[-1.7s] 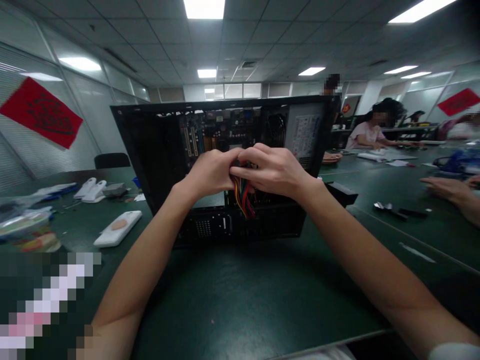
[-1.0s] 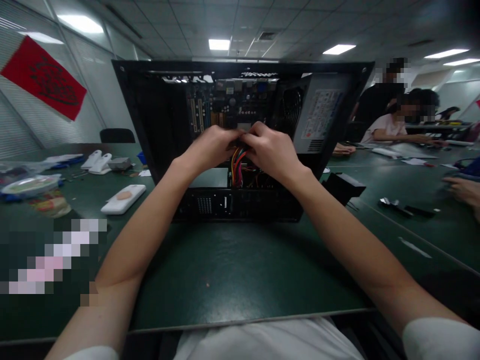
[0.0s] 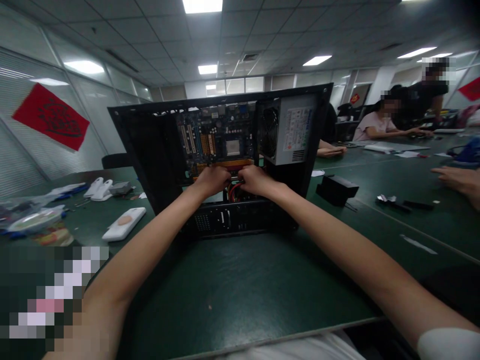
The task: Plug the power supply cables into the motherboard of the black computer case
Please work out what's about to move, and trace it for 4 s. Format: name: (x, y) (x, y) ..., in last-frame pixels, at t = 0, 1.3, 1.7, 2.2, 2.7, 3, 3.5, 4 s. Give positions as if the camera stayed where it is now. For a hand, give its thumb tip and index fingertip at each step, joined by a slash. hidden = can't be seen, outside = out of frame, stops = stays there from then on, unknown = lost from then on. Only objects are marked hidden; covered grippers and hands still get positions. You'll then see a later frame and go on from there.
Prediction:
right hand: (241, 186)/(241, 184) (237, 181)/(230, 176) (239, 181)/(234, 177) (238, 180)/(235, 176) (237, 180)/(235, 176) (243, 179)/(239, 181) stops

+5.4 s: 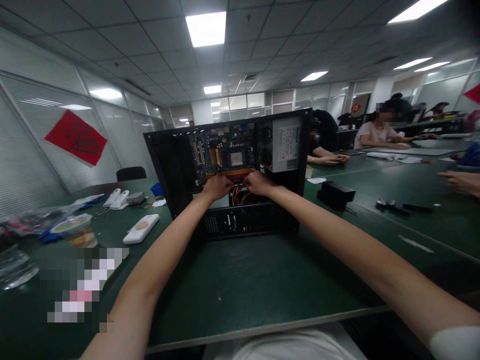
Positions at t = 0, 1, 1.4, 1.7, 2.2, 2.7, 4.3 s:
left hand: (232, 187)/(234, 187) (234, 188)/(234, 188) (232, 188)/(235, 188) (230, 188)/(234, 187) (231, 188)/(234, 187) (231, 187)/(234, 187) (229, 191)/(227, 205)
right hand: (249, 186)/(244, 189) (247, 186)/(245, 188) (247, 186)/(244, 187) (247, 186)/(245, 187) (247, 186)/(245, 187) (246, 186)/(245, 188) (296, 212)/(282, 206)

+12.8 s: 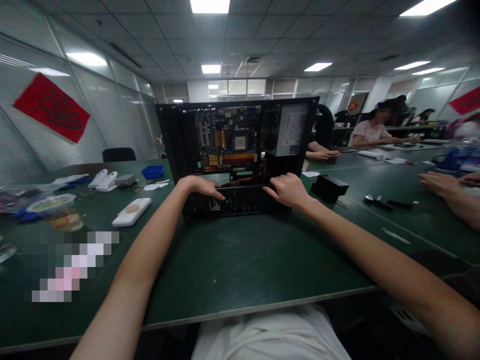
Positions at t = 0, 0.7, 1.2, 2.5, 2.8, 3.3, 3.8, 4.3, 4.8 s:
multicolored power supply cable bundle: (241, 178) (241, 178) (241, 178) (235, 159) (255, 149) (262, 144) (261, 141) (247, 147) (243, 153)
left hand: (225, 199)/(219, 194) (222, 204)/(217, 198) (222, 206)/(216, 200) (222, 179)/(226, 156) (238, 182)/(248, 149) (240, 167)/(247, 142) (240, 166)/(248, 129) (238, 165)/(250, 128) (239, 166)/(252, 134)
right hand: (264, 188)/(274, 187) (265, 188)/(272, 188) (264, 188)/(271, 188) (237, 159)/(229, 160) (246, 145)/(245, 145) (238, 151)/(237, 155) (238, 152)/(234, 146) (233, 155)/(230, 142) (235, 155)/(230, 147)

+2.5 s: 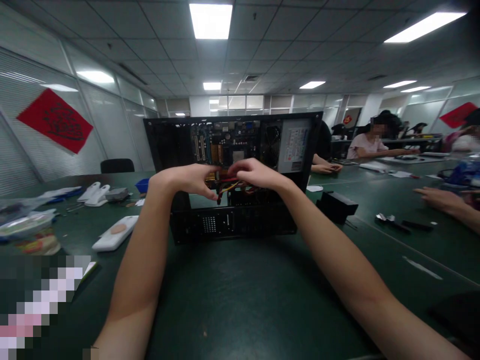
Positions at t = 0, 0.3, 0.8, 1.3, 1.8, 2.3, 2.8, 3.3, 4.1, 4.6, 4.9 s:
multicolored power supply cable bundle: (230, 184) (249, 179) (252, 178) (250, 179) (247, 181) (248, 184) (248, 183) (246, 185) (252, 165) (245, 177) (239, 190)
left hand: (218, 199)/(223, 172) (236, 204)/(247, 166) (238, 188)/(246, 159) (238, 187)/(247, 146) (235, 185)/(249, 145) (237, 186)/(251, 151) (240, 183)/(250, 146) (240, 180)/(247, 152) (243, 155)/(242, 145) (234, 168)/(236, 163) (233, 181)/(236, 180)
right hand: (236, 177)/(226, 177) (245, 164)/(244, 163) (236, 171)/(235, 173) (235, 171)/(232, 164) (231, 174)/(227, 159) (232, 174)/(227, 165) (237, 173)/(225, 157) (237, 173)/(224, 158) (249, 141)/(241, 133) (246, 169)/(236, 160) (246, 183)/(244, 182)

